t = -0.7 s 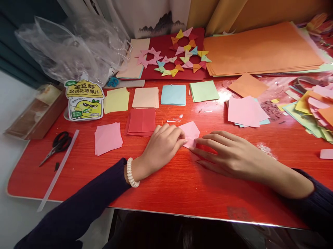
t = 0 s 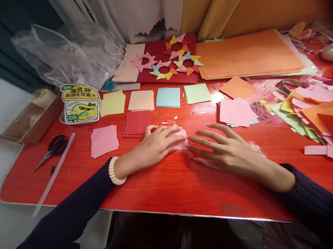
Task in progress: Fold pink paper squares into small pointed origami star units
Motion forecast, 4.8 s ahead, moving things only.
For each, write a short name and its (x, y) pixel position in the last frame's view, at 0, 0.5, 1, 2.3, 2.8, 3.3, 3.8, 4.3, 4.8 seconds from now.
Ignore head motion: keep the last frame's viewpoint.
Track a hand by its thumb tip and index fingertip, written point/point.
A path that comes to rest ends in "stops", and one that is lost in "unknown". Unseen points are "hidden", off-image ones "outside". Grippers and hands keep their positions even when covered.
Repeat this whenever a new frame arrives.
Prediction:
folded pink origami paper: (180, 139) (184, 141) (182, 144) (184, 141) (184, 141) (184, 142) (187, 141) (186, 141) (188, 150)
left hand: (180, 147)/(187, 139) (179, 157)/(182, 138) (177, 156)/(177, 142) (183, 145)/(179, 148) (184, 143)/(178, 146) (183, 143)/(179, 142) (183, 149)/(187, 139) (188, 177)/(189, 155) (179, 153)/(185, 143)
right hand: (196, 157)/(188, 148) (198, 150)/(189, 142) (199, 149)/(188, 143) (200, 154)/(187, 147) (199, 156)/(186, 149) (199, 163)/(185, 152) (200, 154)/(194, 149) (198, 148)/(194, 141) (198, 147)/(192, 138)

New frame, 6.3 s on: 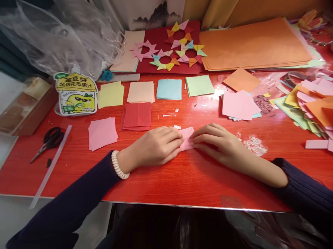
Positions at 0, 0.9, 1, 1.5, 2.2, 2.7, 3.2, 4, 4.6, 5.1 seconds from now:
left hand: (181, 149)/(184, 143) (179, 156)/(185, 149) (179, 155)/(185, 149) (179, 155)/(185, 148) (178, 152)/(185, 146) (177, 150)/(178, 147) (183, 144)/(181, 145) (181, 138)/(174, 143) (182, 133)/(172, 142) (179, 134)/(172, 141)
right hand: (197, 143)/(191, 145) (201, 144)/(195, 141) (205, 149)/(196, 144) (206, 154)/(193, 147) (201, 150)/(192, 143) (197, 152)/(190, 146) (195, 140)/(191, 142) (192, 132)/(193, 137) (190, 132)/(196, 138) (198, 135)/(192, 129)

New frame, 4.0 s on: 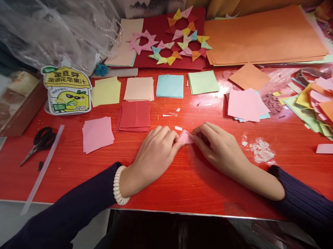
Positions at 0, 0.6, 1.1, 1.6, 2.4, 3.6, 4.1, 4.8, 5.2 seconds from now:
left hand: (182, 141)/(174, 145) (184, 136)/(172, 144) (180, 136)/(172, 144) (179, 135)/(173, 142) (179, 135)/(172, 143) (186, 155)/(186, 146) (180, 155)/(174, 156) (180, 149)/(168, 148) (179, 144)/(181, 143)
right hand: (194, 135)/(196, 140) (193, 134)/(199, 141) (201, 138)/(195, 131) (206, 148)/(194, 137) (205, 150)/(193, 139) (202, 151)/(192, 143) (207, 150)/(195, 140) (218, 136)/(213, 137) (206, 152)/(195, 145)

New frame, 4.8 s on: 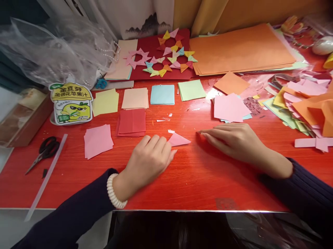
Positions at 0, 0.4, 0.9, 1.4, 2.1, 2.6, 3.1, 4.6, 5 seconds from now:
folded pink origami paper: (177, 140) (179, 142) (182, 151) (182, 145) (185, 145) (182, 142) (184, 141) (184, 140) (182, 144)
left hand: (173, 150)/(163, 150) (172, 146)/(174, 145) (171, 144)/(179, 147) (179, 144)/(180, 133) (181, 144)/(183, 139) (178, 143)/(177, 140) (182, 149)/(181, 140) (178, 148)/(183, 142) (177, 148)/(184, 147)
right hand: (205, 137)/(203, 138) (196, 151)/(187, 146) (190, 148)/(182, 147) (187, 144)/(185, 142) (190, 140)/(188, 138) (190, 137)/(187, 142) (189, 139)/(185, 145) (187, 138)/(181, 142) (187, 139)/(180, 147)

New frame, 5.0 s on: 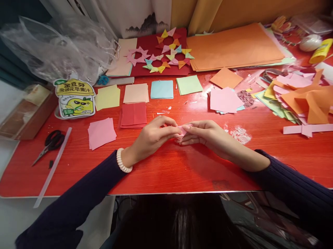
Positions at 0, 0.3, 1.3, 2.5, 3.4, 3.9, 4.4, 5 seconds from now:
left hand: (177, 135)/(183, 134) (174, 139)/(180, 135) (176, 127)/(174, 127) (178, 130)/(181, 129) (183, 131)/(179, 136) (176, 128)/(178, 114) (182, 143)/(188, 123) (178, 132)/(183, 125)
right hand: (185, 126)/(179, 135) (184, 128)/(182, 136) (183, 126)/(175, 126) (182, 127)/(179, 121) (177, 138)/(180, 145) (176, 139)/(179, 147) (176, 138)/(177, 143) (177, 135)/(179, 143)

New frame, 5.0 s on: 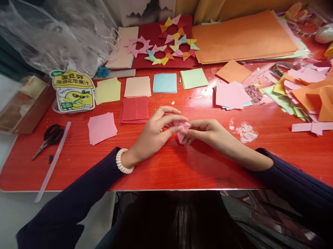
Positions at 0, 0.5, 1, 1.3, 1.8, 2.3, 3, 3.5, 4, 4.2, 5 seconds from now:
folded pink origami paper: (183, 131) (184, 128) (183, 125) (183, 126) (182, 127) (182, 129) (182, 134) (185, 130) stops
left hand: (182, 128)/(188, 121) (181, 125)/(190, 116) (184, 131)/(187, 120) (183, 130)/(187, 118) (184, 130)/(184, 126) (186, 133)/(184, 127) (184, 136)/(180, 136) (184, 131)/(181, 131) (183, 126)/(185, 126) (180, 125)/(185, 124) (182, 126)/(185, 128)
right hand: (181, 131)/(182, 140) (186, 126)/(184, 135) (187, 127)/(180, 129) (187, 127)/(186, 124) (189, 127)/(188, 131) (190, 127)/(192, 132) (186, 134)/(187, 135) (184, 135)/(183, 133) (188, 129)/(191, 133) stops

